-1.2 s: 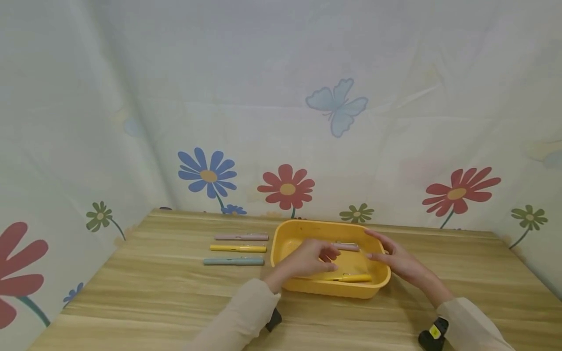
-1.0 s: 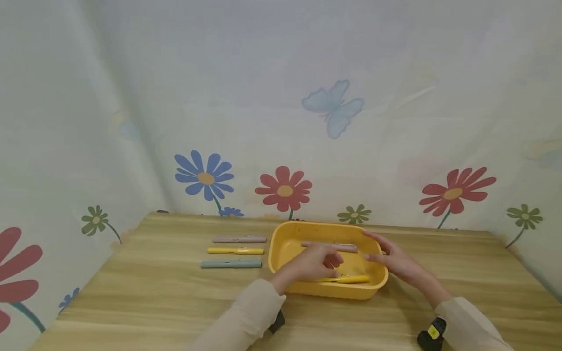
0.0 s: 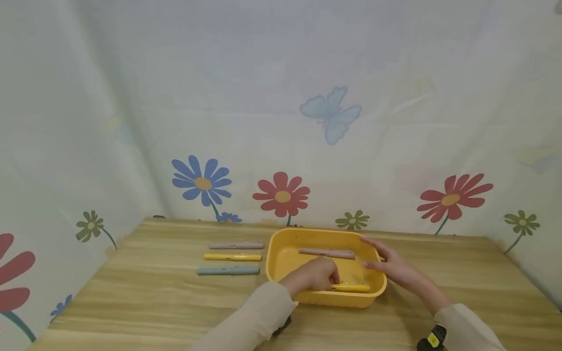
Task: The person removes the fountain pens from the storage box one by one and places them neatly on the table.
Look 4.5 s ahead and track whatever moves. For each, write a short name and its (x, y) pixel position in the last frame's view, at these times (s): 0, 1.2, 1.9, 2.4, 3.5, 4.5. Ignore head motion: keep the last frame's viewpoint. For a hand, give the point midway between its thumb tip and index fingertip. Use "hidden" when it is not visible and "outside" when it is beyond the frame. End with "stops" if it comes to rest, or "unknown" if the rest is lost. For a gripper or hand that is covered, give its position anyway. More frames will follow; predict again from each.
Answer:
yellow fountain pen: (342, 288) (325, 263) (289, 259) (267, 258) (227, 278) (228, 284)
left hand: (327, 282) (311, 261) (277, 258) (257, 258) (219, 277) (220, 281)

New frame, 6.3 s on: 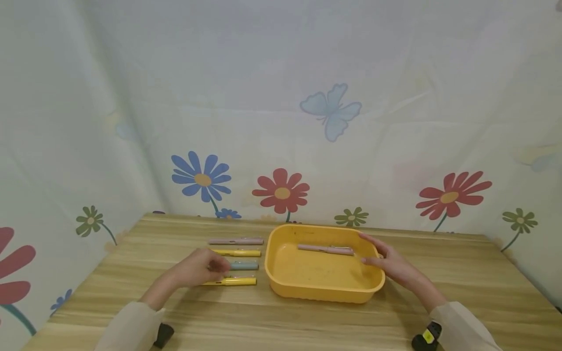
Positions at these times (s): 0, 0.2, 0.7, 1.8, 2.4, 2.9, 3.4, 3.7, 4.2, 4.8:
pale pink fountain pen: hidden hidden hidden hidden hidden hidden (336, 285) (333, 283) (326, 271) (314, 263)
left hand: (224, 271) (232, 265) (262, 254) (319, 273) (322, 283) (321, 288) (322, 282) (323, 280) (315, 272) (302, 264)

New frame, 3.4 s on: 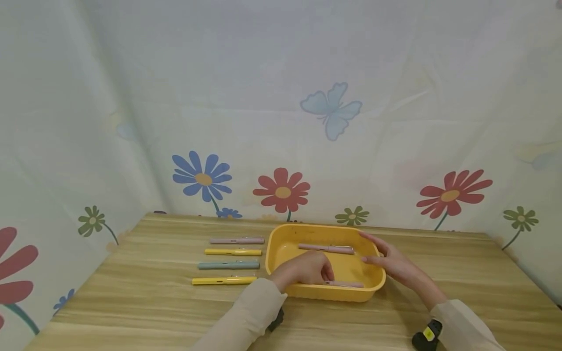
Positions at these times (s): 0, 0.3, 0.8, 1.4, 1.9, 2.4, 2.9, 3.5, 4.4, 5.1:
pale pink fountain pen: (337, 284) (333, 282) (326, 271) (313, 263) (289, 263) (270, 262) (248, 274) (227, 296) (230, 306) (227, 302)
left hand: (323, 280) (324, 279) (316, 271) (302, 263) (282, 261) (262, 260) (238, 270) (218, 289) (218, 300) (215, 297)

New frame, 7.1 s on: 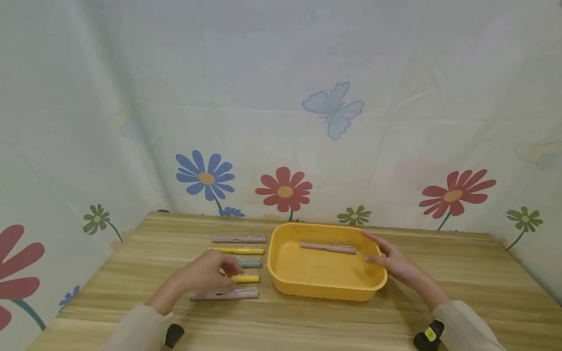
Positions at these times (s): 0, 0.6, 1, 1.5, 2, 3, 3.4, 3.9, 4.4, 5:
pale pink fountain pen: (328, 248) (328, 248) (328, 248) (328, 248) (330, 248) (329, 260) (329, 259) (328, 250) (307, 249) (266, 263)
left hand: (235, 277) (272, 252) (299, 242) (323, 241) (322, 245) (316, 261) (315, 261) (314, 252) (293, 253) (253, 267)

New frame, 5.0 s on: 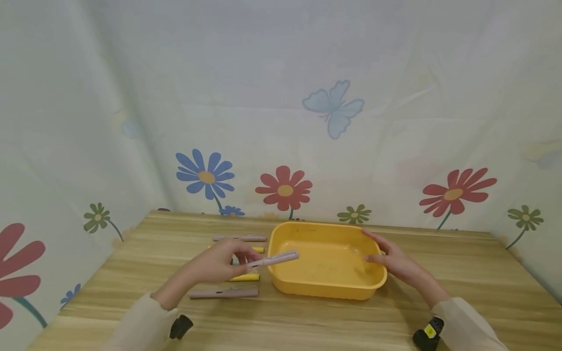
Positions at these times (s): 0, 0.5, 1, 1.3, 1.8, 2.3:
pale pink fountain pen: (266, 261) (235, 288) (226, 309) (222, 313) stops
left hand: (253, 265) (223, 289) (214, 308) (212, 313) stops

